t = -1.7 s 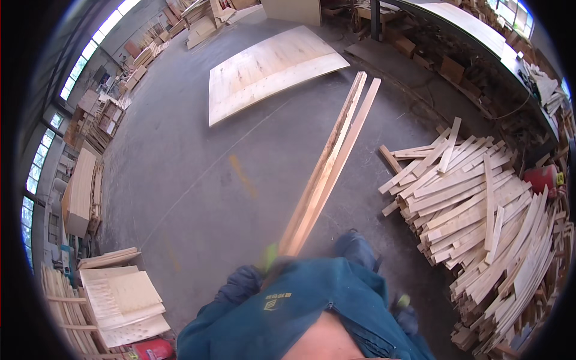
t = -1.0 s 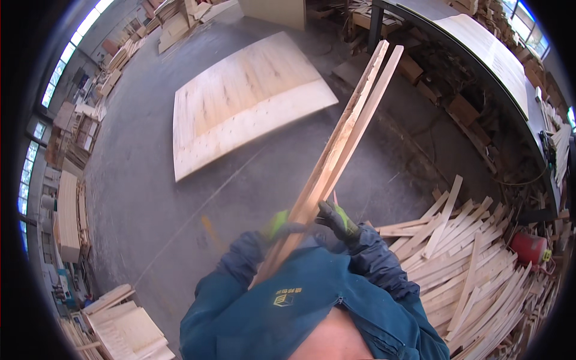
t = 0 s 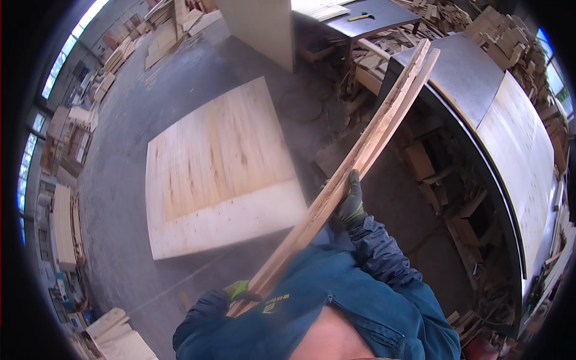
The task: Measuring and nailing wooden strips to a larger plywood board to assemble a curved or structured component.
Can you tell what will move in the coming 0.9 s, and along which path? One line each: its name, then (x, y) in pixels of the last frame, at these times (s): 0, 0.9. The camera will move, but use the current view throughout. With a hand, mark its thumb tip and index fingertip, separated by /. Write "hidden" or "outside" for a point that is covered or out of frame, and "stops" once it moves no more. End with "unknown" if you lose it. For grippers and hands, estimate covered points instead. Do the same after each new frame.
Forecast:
bundle of long wooden strips: (351, 171) (413, 6)
left hand: (263, 299)/(263, 293) (405, 4)/(397, 9)
right hand: (361, 172)/(337, 177) (422, 8)/(416, 12)

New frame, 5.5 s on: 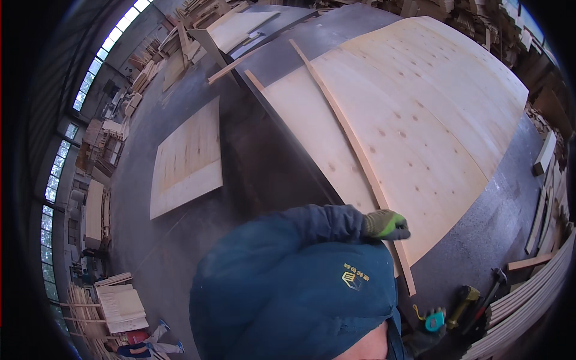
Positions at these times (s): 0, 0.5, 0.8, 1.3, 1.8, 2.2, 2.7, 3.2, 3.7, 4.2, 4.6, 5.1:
single long wooden strip: (349, 133) (349, 133) (349, 133) (349, 133) (330, 110) (319, 93) (314, 88) (309, 81) (306, 93) (313, 106) (327, 124) (346, 151)
teal tape measure: (435, 321) (382, 264) (360, 250) (339, 274) (347, 154) (323, 100) (321, 101) (325, 103) (336, 159) (356, 213) (366, 223) (389, 269)
left hand: (409, 234)/(404, 229) (363, 256)/(372, 250) (348, 193)/(360, 189) (253, 72)/(258, 77) (306, 94)/(305, 85) (303, 91)/(305, 86) (303, 90)/(305, 85) (304, 86)/(306, 82) (301, 86)/(301, 81) (307, 100)/(311, 90) (341, 169)/(352, 167) (354, 181)/(363, 179)
right hand: (473, 321)/(479, 318) (378, 249)/(398, 243) (352, 235)/(368, 228) (362, 281)/(361, 288) (330, 124)/(330, 131) (312, 82)/(312, 86) (309, 82)/(310, 86) (312, 87)/(316, 90) (333, 141)/(335, 148) (352, 187)/(356, 196) (366, 212)/(369, 221) (395, 267)/(394, 270)

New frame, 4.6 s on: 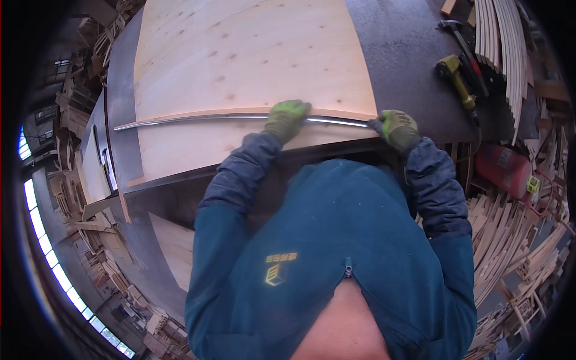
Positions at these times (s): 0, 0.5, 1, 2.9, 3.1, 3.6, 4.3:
single long wooden strip: (243, 111) (289, 104) (296, 103) (298, 102) (297, 102) (300, 103) (292, 110)
teal tape measure: (378, 125) (439, 130) (441, 128) (448, 128) (448, 128) (448, 130) (445, 136)
left hand: (306, 121)/(311, 106) (328, 114)/(332, 102) (333, 111)/(336, 104) (332, 113)/(335, 102) (331, 113)/(335, 103) (333, 112)/(337, 105) (327, 117)/(330, 110)
right hand: (376, 122)/(384, 123) (441, 126)/(442, 128) (442, 124)/(445, 126) (447, 127)/(448, 127) (447, 126)/(449, 127) (447, 128)/(448, 128) (442, 132)/(444, 131)

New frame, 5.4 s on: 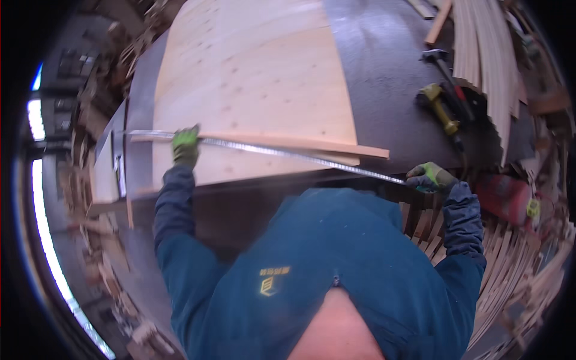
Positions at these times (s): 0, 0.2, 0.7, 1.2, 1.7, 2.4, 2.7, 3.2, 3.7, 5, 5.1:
single long wooden strip: (248, 139) (248, 139) (248, 139) (248, 139) (248, 139) (216, 163) (191, 208) (220, 111) (368, 45) (367, 38) (352, 46)
teal tape measure: (419, 186) (414, 203) (363, 233) (402, 240) (441, 187) (469, 136) stops
large plywood board: (248, 63) (248, 63) (248, 63) (248, 63) (248, 63) (248, 63) (248, 63) (248, 63) (248, 63) (248, 63) (235, 67)
left hand: (200, 138)/(201, 124) (167, 139)/(167, 124) (279, 142)/(288, 137) (346, 193)/(360, 173) (335, 175)/(326, 153) (337, 199)/(323, 182) (313, 227)/(301, 216) (291, 231)/(285, 219) (342, 206)/(335, 191) (328, 172)/(331, 164) (318, 172)/(323, 165)
right hand: (410, 179)/(413, 182) (407, 200)/(409, 201) (364, 222)/(365, 228) (423, 224)/(408, 224) (471, 126)/(474, 128) (359, 163)/(360, 148) (351, 220)/(355, 212) (329, 215)/(336, 211) (384, 158)/(390, 157) (382, 136)/(380, 138) (360, 147)/(357, 148)

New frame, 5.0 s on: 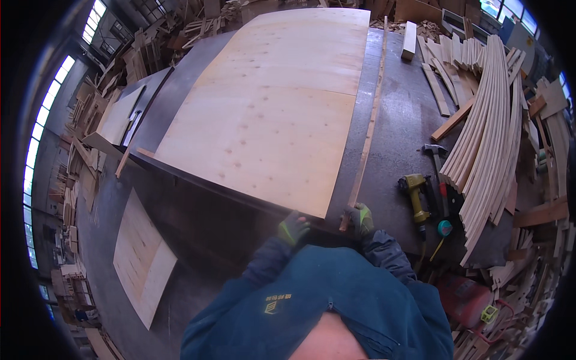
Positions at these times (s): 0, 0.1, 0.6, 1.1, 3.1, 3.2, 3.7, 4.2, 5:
single long wooden strip: (373, 119) (356, 122) (335, 126) (308, 141) (320, 136) (325, 138) (335, 139) (328, 141) (332, 148)
large plywood board: (275, 94) (264, 99) (239, 106) (219, 107) (238, 128) (245, 131) (267, 133) (265, 137) (279, 135)
left hand: (295, 215)/(301, 211) (287, 212)/(294, 209) (280, 206)/(293, 218) (265, 188)/(277, 190) (264, 195)/(275, 193) (270, 193)/(279, 192) (292, 203)/(301, 202) (292, 207)/(299, 208) (298, 209)/(309, 210)
right hand: (350, 205)/(349, 207) (328, 206)/(326, 207) (313, 205)/(318, 207) (304, 250)/(309, 246) (298, 197)/(298, 182) (317, 175)/(298, 171) (328, 168)/(308, 163) (323, 165)/(302, 162) (320, 177)/(316, 181)

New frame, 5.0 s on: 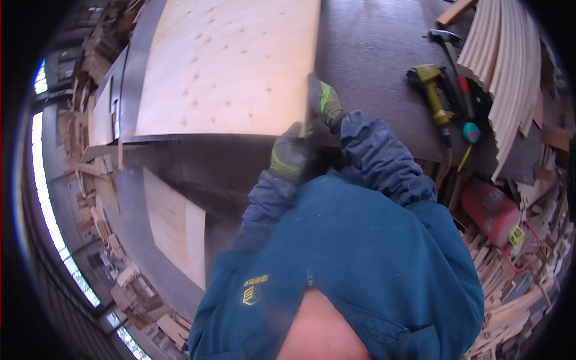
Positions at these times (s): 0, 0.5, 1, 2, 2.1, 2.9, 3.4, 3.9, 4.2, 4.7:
single long wooden strip: (317, 40) (301, 63) hidden hidden hidden (299, 52) (301, 20) (306, 3) (308, 10) hidden
large plywood board: (236, 43) (216, 90) (231, 110) (252, 92) (248, 94) (206, 82) (233, 49) stops
yellow pneumatic nail gun: (430, 90) (428, 82) (371, 103) (304, 151) (308, 148) (383, 89) (366, 13) outside outside outside
left hand: (295, 124)/(309, 121) (284, 152)/(289, 151) (282, 159)/(285, 157) (295, 156)/(300, 154) (297, 153)/(303, 151) (269, 182)/(277, 180) (268, 101)/(259, 98) (310, 11)/outside (306, 17)/(296, 2) (306, 15)/(297, 2)
right hand: (312, 76)/(308, 83) (427, 94)/(441, 76) (362, 102)/(364, 98) (301, 157)/(300, 147) (303, 153)/(303, 145) (377, 82)/(381, 84) (362, 4)/(362, 10) outside outside outside

